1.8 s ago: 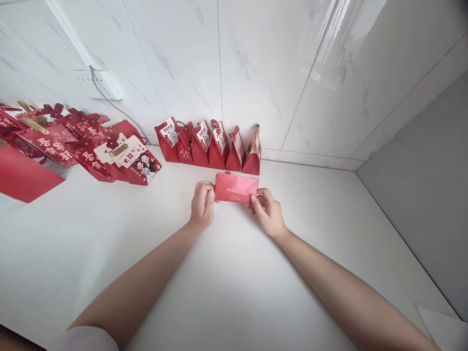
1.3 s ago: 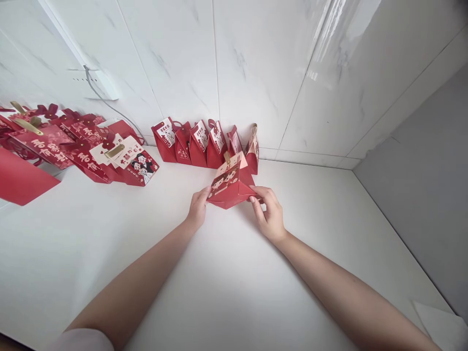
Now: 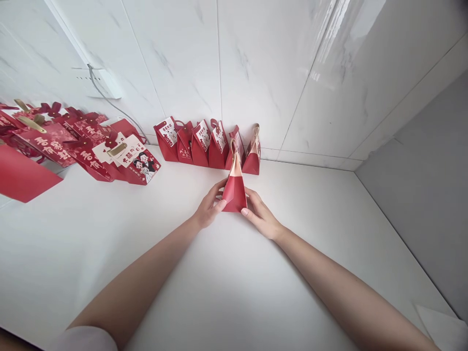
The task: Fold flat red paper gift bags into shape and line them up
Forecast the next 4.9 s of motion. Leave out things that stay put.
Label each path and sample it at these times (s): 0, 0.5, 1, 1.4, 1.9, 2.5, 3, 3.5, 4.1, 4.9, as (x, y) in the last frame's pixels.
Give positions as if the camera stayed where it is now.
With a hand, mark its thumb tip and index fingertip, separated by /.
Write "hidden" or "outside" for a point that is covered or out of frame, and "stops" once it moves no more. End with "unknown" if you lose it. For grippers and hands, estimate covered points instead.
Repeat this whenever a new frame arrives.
red gift bag with cartoon couple in traditional dress: (235, 189) (236, 186) (230, 185) (229, 185) (225, 194) (229, 196) (233, 181) (231, 186) (234, 190) (222, 202)
left hand: (225, 198)/(230, 181) (220, 189)/(224, 179) (215, 183)/(224, 181) (213, 182)/(220, 176) (218, 185)/(215, 170) (216, 186)/(217, 175) (205, 180)/(218, 169) (225, 200)/(233, 182) (233, 210)/(226, 176) (210, 186)/(209, 178)
right hand: (241, 209)/(239, 187) (247, 200)/(255, 179) (242, 205)/(241, 200) (241, 207)/(242, 200) (243, 206)/(236, 200) (247, 198)/(243, 210) (248, 202)/(246, 188) (248, 211)/(231, 208) (247, 205)/(252, 203) (250, 200)/(244, 199)

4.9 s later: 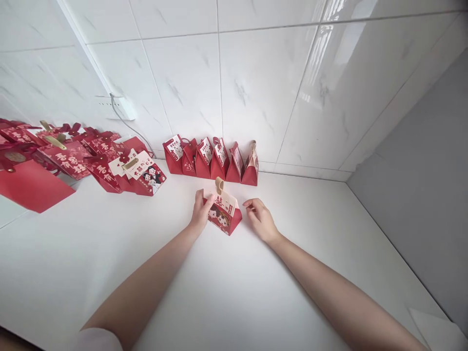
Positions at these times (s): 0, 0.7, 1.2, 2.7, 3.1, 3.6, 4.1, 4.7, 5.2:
red gift bag with cartoon couple in traditional dress: (224, 212) (229, 215) (229, 213) (235, 198) (233, 200) (238, 194) (237, 194) (236, 197) (233, 202)
left hand: (214, 197)/(213, 190) (230, 212)/(227, 201) (229, 212)/(227, 203) (221, 197)/(224, 196) (219, 196)/(225, 196) (224, 205)/(231, 197) (225, 202)/(222, 203) (221, 198)/(219, 205) (222, 198)/(221, 214)
right hand: (250, 210)/(245, 209) (233, 201)/(221, 185) (261, 200)/(258, 204) (248, 195)/(243, 190) (240, 229)/(248, 190) (241, 217)/(248, 191) (255, 198)/(253, 213) (248, 205)/(258, 219) (244, 208)/(245, 194)

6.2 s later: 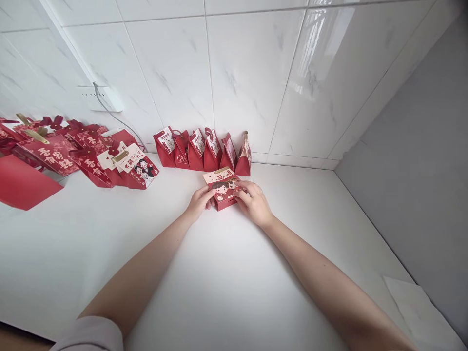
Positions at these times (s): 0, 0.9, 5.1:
left hand: (217, 189)/(219, 191) (210, 190)/(209, 181) unknown
right hand: (237, 197)/(232, 196) (232, 207)/(240, 178) (233, 226)/(230, 224)

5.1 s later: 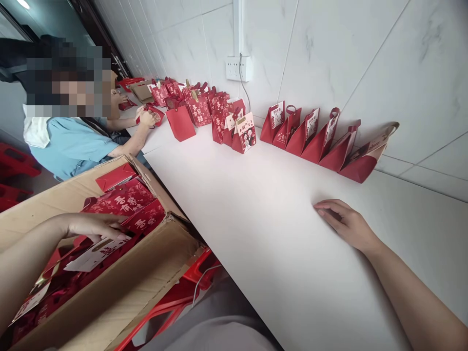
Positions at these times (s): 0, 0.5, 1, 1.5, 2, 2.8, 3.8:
red gift bag with cartoon bride in white and groom in black: (245, 134) (245, 134) (246, 127) (261, 139) (318, 177) (326, 170) (326, 170)
right hand: (321, 212)/(316, 209) (321, 209)/(314, 206) (322, 203)/(314, 201) (322, 201)/(314, 199) (328, 193)/(328, 179) (326, 201)/(332, 189) (330, 197)/(333, 190)

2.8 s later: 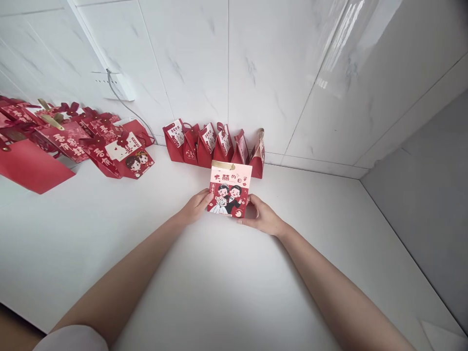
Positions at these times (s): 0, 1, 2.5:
left hand: (213, 194)/(222, 192) (224, 217)/(223, 191) (210, 197)/(213, 211)
right hand: (239, 222)/(242, 205) (241, 214)/(243, 205) (245, 206)/(248, 201)

